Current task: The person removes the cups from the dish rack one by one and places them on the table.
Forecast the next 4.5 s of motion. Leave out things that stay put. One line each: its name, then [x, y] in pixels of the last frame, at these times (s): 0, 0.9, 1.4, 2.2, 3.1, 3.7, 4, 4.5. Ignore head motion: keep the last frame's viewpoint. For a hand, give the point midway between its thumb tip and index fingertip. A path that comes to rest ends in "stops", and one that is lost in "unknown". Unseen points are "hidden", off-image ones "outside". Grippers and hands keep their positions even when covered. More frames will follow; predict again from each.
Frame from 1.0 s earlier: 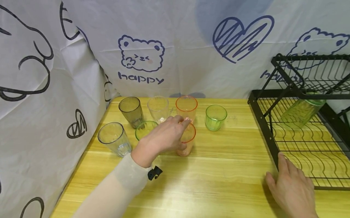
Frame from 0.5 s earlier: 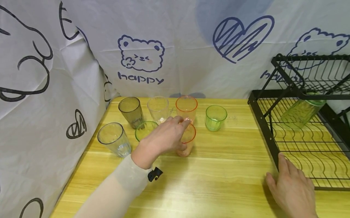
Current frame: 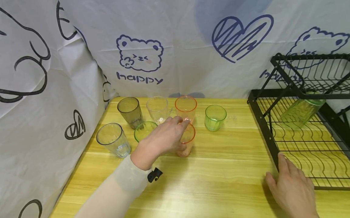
tall green translucent cup: [301, 111] [301, 111] [301, 111] [301, 111] [301, 111] [302, 112] [303, 115] [302, 120]
right hand: [268, 158] [269, 155] [275, 148] [310, 109] [305, 95] [306, 97] [307, 99] [303, 106]

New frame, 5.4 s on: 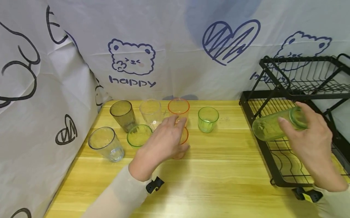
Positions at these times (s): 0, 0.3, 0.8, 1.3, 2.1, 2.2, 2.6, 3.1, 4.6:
tall green translucent cup: [279, 124] [266, 126] [243, 132] [226, 137] [220, 135] [217, 134] [209, 134] [209, 139] [211, 138]
left hand: [185, 131] [194, 129] [208, 133] [214, 135] [211, 131] [210, 130] [208, 128] [211, 132] [212, 131]
right hand: [284, 110] [273, 111] [252, 119] [236, 126] [231, 129] [236, 130] [251, 142] [254, 154] [217, 140]

